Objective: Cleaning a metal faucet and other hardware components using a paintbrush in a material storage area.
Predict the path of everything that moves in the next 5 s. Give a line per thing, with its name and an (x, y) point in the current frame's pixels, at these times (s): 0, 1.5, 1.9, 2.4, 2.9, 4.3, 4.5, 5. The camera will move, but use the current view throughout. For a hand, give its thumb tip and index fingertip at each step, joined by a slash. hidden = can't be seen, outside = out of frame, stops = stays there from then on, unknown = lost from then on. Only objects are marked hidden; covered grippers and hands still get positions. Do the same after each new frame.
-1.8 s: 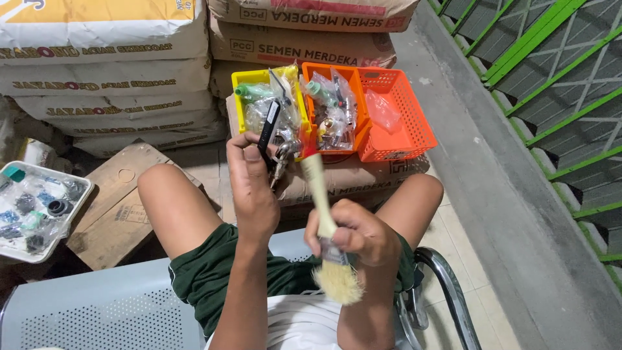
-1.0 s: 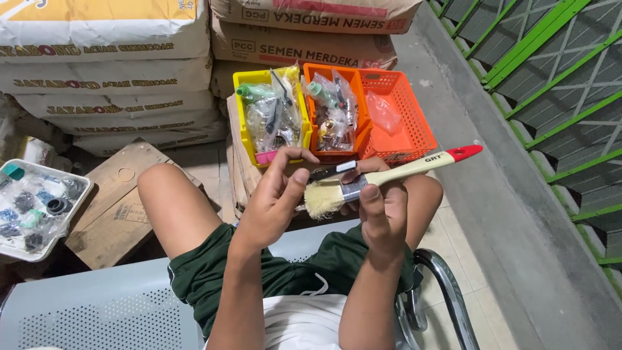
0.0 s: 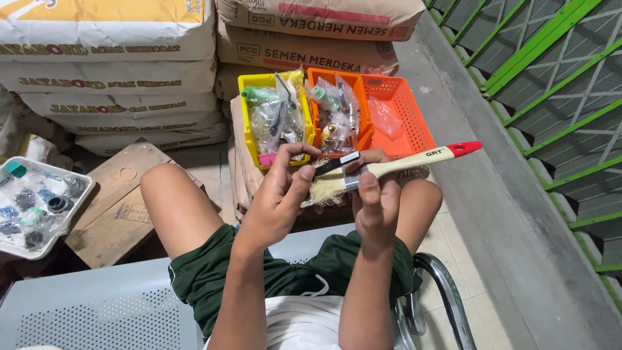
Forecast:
paintbrush with red-tipped cream handle: (393, 167) (384, 184) (390, 183) (385, 186) (389, 187) (383, 190) (394, 186) (385, 190)
metal faucet with black lever: (311, 185) (313, 178) (314, 176) (311, 176) (312, 177) (310, 179) (310, 177) (304, 171)
left hand: (307, 170)/(318, 154) (300, 167)/(313, 155) (301, 166)/(314, 154) (300, 164)/(312, 152) (298, 166)/(312, 153) (295, 164)/(315, 160) (297, 165)/(315, 156) (289, 164)/(306, 150)
right hand: (368, 172)/(352, 162) (366, 182)/(377, 146) (371, 174)/(379, 139) (366, 173)/(372, 141) (368, 180)/(370, 150) (364, 184)/(366, 153) (377, 180)/(378, 145) (369, 187)/(372, 146)

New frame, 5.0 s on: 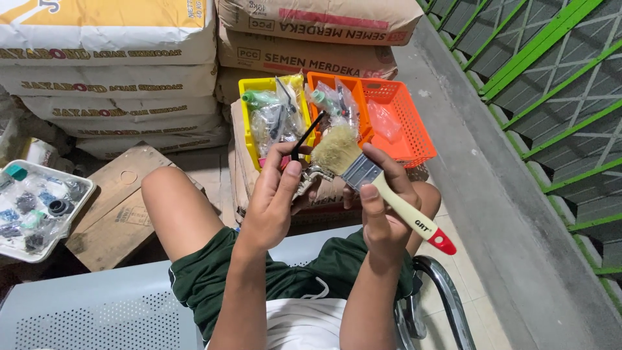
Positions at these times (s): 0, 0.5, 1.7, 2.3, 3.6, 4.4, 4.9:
paintbrush with red-tipped cream handle: (385, 191) (377, 191) (377, 192) (378, 190) (379, 194) (381, 216) (344, 223)
metal faucet with black lever: (304, 171) (300, 169) (306, 171) (306, 170) (299, 176) (279, 168) (275, 172)
left hand: (290, 164)/(307, 151) (284, 163)/(303, 151) (291, 169)/(308, 155) (293, 167)/(311, 153) (320, 181)/(308, 149) (288, 178)/(293, 150) (285, 181)/(285, 150)
right hand: (369, 187)/(372, 147) (361, 190)/(372, 149) (360, 193)/(374, 154) (364, 190)/(378, 155) (364, 191)/(374, 150) (381, 217)/(345, 221) (338, 215)/(318, 231)

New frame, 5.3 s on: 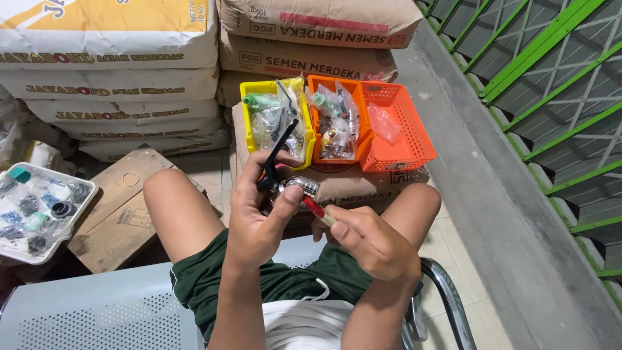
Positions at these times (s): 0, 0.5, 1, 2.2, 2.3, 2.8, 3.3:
paintbrush with red-tipped cream handle: (335, 226) (344, 226) (353, 231) (354, 262) (354, 260) (353, 254) (355, 251)
metal faucet with black lever: (279, 184) (277, 187) (277, 196) (298, 207) (299, 207) (286, 208) (283, 210)
left hand: (293, 184)/(292, 155) (293, 190)/(291, 164) (298, 200)/(296, 176) (298, 216)/(317, 203) (299, 218)/(318, 204) (292, 218)/(304, 198) (295, 216)/(300, 195)
right hand: (335, 210)/(326, 240) (336, 214)/(335, 245) (336, 222)/(334, 237) (355, 274)/(320, 262) (354, 273)/(321, 262) (348, 263)/(318, 247) (348, 258)/(321, 250)

